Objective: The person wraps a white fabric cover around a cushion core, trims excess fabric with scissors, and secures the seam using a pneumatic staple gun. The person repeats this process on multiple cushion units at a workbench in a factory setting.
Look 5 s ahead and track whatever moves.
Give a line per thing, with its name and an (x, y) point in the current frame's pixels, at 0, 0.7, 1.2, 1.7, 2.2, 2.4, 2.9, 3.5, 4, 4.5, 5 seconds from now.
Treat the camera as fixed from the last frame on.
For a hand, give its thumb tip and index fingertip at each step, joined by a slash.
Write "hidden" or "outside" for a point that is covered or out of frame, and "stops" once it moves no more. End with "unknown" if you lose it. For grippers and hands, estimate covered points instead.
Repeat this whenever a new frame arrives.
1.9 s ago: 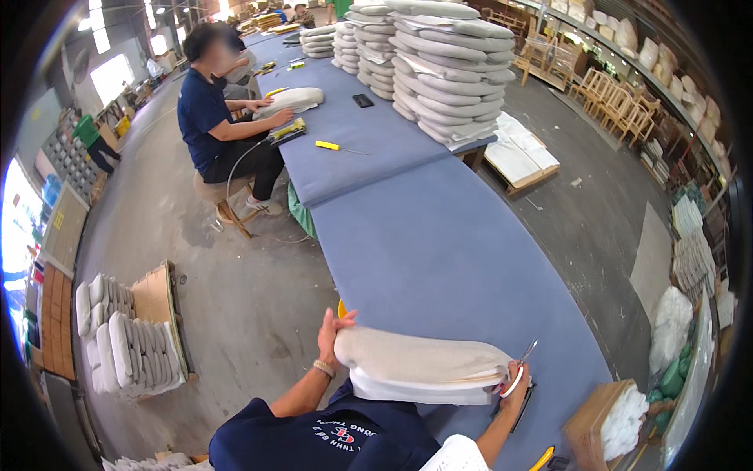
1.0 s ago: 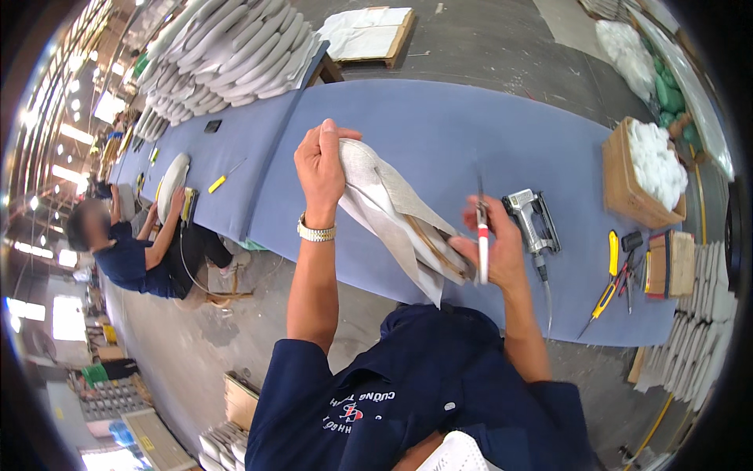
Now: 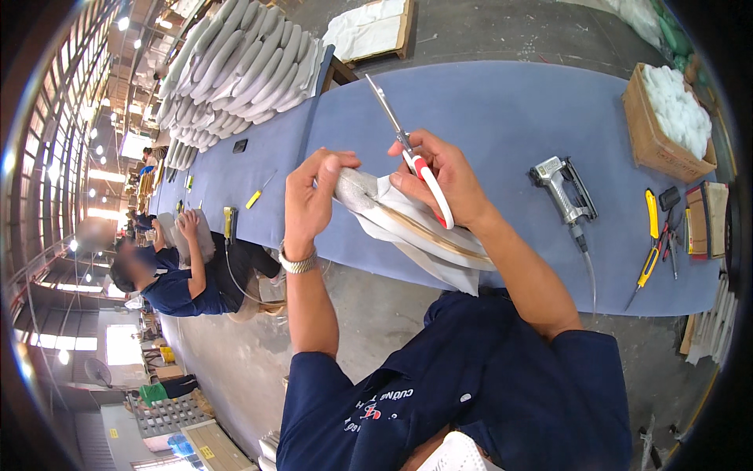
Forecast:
red and white scissors: (412, 159) (440, 157) (480, 236) (443, 248) (435, 246) (434, 246) (427, 254) (426, 260) (436, 260) (439, 257) (448, 257)
left hand: (334, 155)/(354, 162) (375, 196)/(390, 169) (383, 199)/(390, 177) (397, 191)/(376, 191) (391, 187)/(372, 193) (394, 191)/(372, 197) (395, 198)/(373, 205) (390, 194)/(364, 205) (386, 192)/(366, 202) (399, 198)/(390, 200) (400, 200)/(385, 206)
right hand: (392, 182)/(393, 153) (421, 174)/(420, 140) (462, 262)/(465, 231) (434, 283)/(441, 246) (422, 282)/(431, 246) (421, 282)/(432, 248) (414, 285)/(430, 251) (412, 288)/(424, 256) (435, 301)/(435, 263) (432, 293)/(430, 261) (449, 294)/(445, 262)

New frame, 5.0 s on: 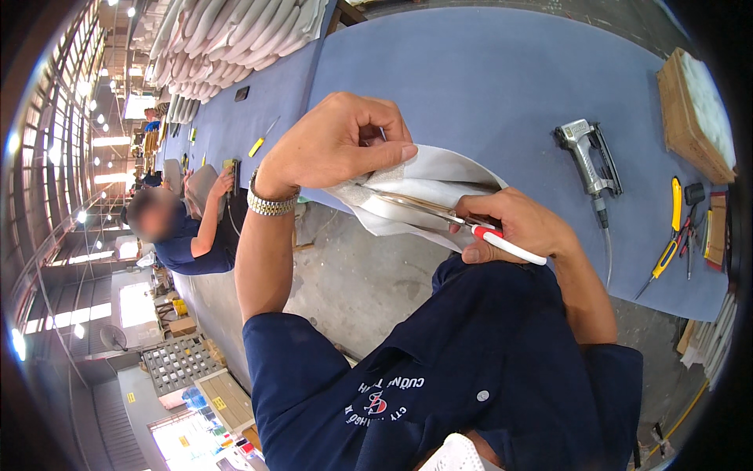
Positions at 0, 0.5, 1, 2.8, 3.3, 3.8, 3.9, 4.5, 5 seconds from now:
gray fabric-covered cushion: (420, 192) (424, 187) (422, 177) (442, 182) (444, 182) (436, 163) (436, 163) (432, 164) (439, 162)
red and white scissors: (461, 223) (449, 222) (445, 217) (463, 212) (490, 212) (467, 206) (468, 208) (467, 211) (475, 212)
left hand: (408, 154)/(389, 160) (413, 145)/(405, 146) (412, 130)/(394, 135) (392, 171)/(399, 124) (423, 149)/(414, 135) (412, 117)/(382, 125) (411, 117)/(382, 128) (404, 109)/(388, 123) (408, 116)/(393, 127)
right hand: (459, 267)/(457, 225) (442, 264)/(439, 223) (425, 248)/(438, 219) (442, 235)/(454, 213) (472, 238)/(469, 211) (448, 244)/(458, 209) (450, 244)/(457, 211) (452, 247)/(462, 213) (495, 209)/(452, 234)

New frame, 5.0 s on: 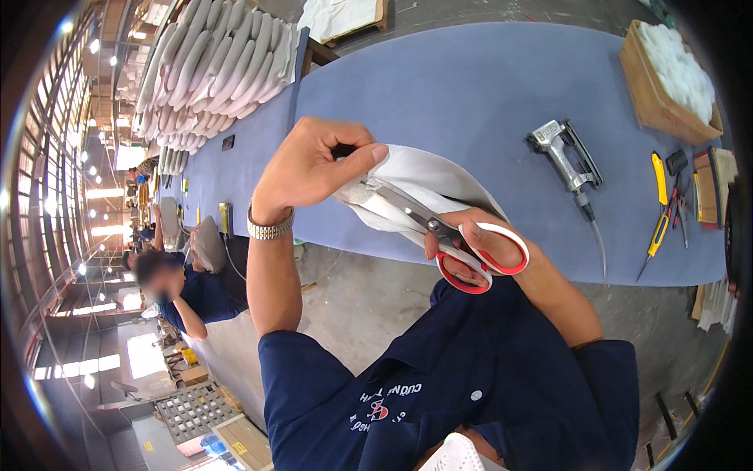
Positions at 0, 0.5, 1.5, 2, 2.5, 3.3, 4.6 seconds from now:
gray fabric-covered cushion: (412, 194) (413, 186) (416, 182) (420, 178) (422, 176) (448, 179) (408, 186)
red and white scissors: (449, 235) (448, 222) (441, 215) (441, 213) (446, 212) (498, 215) (554, 218)
left hand: (377, 156)/(365, 169) (363, 130)/(366, 136) (367, 124)/(375, 132) (377, 120)/(384, 130) (388, 127)/(390, 129) (394, 112)/(384, 113) (392, 101)/(396, 105)
right hand: (465, 230)/(433, 258) (441, 250)/(439, 231) (421, 246)/(438, 211) (418, 239)/(438, 208) (418, 239)/(436, 204) (476, 227)/(482, 191) (420, 166)/(426, 156)

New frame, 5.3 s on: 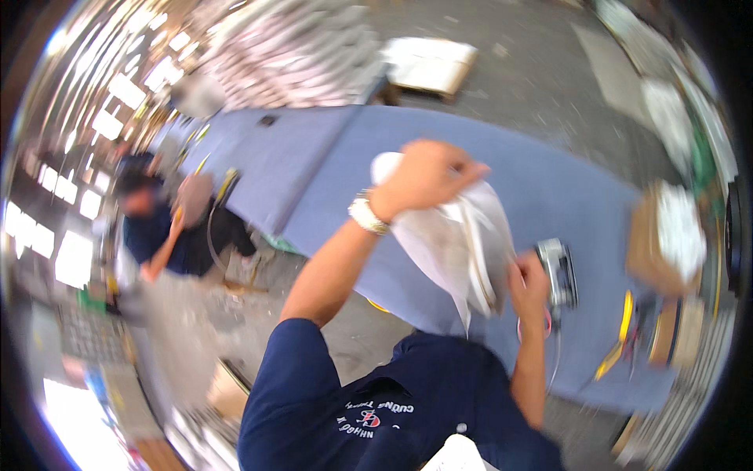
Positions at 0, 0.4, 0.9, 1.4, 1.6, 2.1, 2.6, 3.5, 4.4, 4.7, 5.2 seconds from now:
gray fabric-covered cushion: (453, 241) (422, 258) (370, 315) (334, 314) (336, 313) (357, 301) (359, 303) (403, 281) (429, 232) (480, 251) (518, 279)
silver pneumatic staple gun: (557, 273) (557, 273) (557, 273) (557, 273) (557, 273) (557, 273) (557, 273) (557, 273) (601, 264) (602, 271) (602, 271)
left hand: (478, 170)/(464, 174) (448, 210)/(421, 224) (398, 295)/(377, 316) (357, 318)/(341, 331) (363, 322)/(348, 331) (389, 353)/(377, 350) (386, 354)/(377, 355) (434, 236)/(396, 246) (421, 136)/(415, 166) (563, 245)/(534, 248) (448, 289)/(450, 296)
right hand: (511, 265)/(515, 270) (526, 302)/(529, 304) (494, 276)/(496, 277) (520, 300)/(519, 301) (504, 337)/(502, 337) (435, 379)/(435, 379) (402, 323)/(407, 320) (553, 313)/(563, 304) (599, 271)/(607, 265) (582, 207)/(570, 196) (609, 228)/(579, 224)

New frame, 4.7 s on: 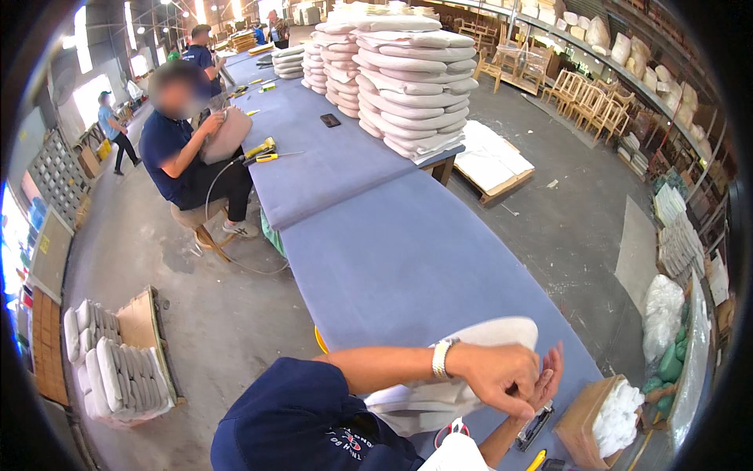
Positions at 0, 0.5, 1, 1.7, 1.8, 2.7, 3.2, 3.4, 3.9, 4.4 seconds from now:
gray fabric-covered cushion: (456, 374) (461, 398) (394, 385) (406, 403) (406, 401) (400, 398) (406, 382) (400, 374) (391, 382) (397, 382)
left hand: (525, 404)/(500, 394) (393, 371)/(390, 376) (321, 363)/(312, 384) (348, 382)/(342, 369) (388, 383)/(391, 369) (457, 402)/(479, 372) (458, 396)/(473, 379) (450, 401)/(464, 391) (460, 403)/(486, 380) (458, 408)/(480, 388)
right hand: (550, 372)/(545, 357) (562, 400)/(540, 385) (512, 374)/(490, 362) (462, 392)/(483, 388) (467, 396)/(479, 394) (468, 398)/(469, 389) (474, 394)/(472, 390) (475, 388)/(479, 386) (478, 392)/(483, 385) (479, 398)/(487, 388)

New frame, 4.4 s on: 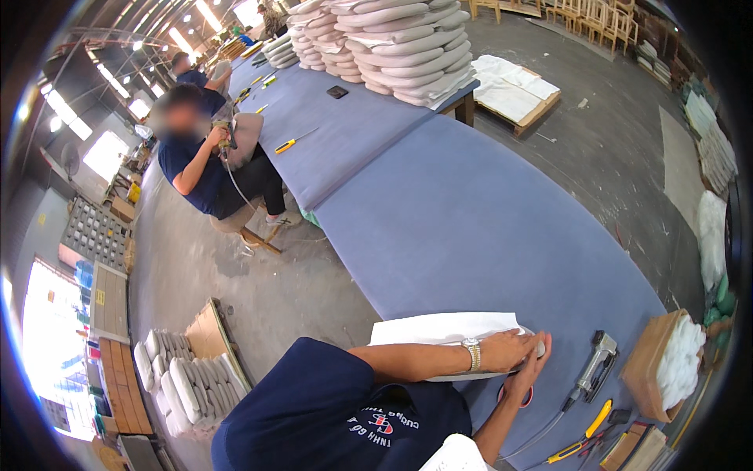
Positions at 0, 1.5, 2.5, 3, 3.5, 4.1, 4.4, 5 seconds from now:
gray fabric-covered cushion: (453, 339) (456, 333) (470, 338) (474, 338) (480, 337) (466, 349) stops
silver pneumatic staple gun: (597, 366) (577, 393) (519, 381) (520, 380) (520, 393) (556, 399) stops
left hand: (518, 361)/(538, 336) (520, 359)/(528, 342) (510, 353)/(531, 337) (509, 351)/(530, 336) (506, 357)/(527, 340) (514, 362)/(533, 327) (513, 370)/(531, 340) (514, 348)/(527, 320)
right hand: (539, 347)/(547, 334) (561, 395)/(571, 388) (506, 383)/(516, 377) (509, 387)/(531, 370) (512, 388)/(525, 378) (544, 400)/(560, 397) (532, 393)/(545, 387) (517, 392)/(535, 386)

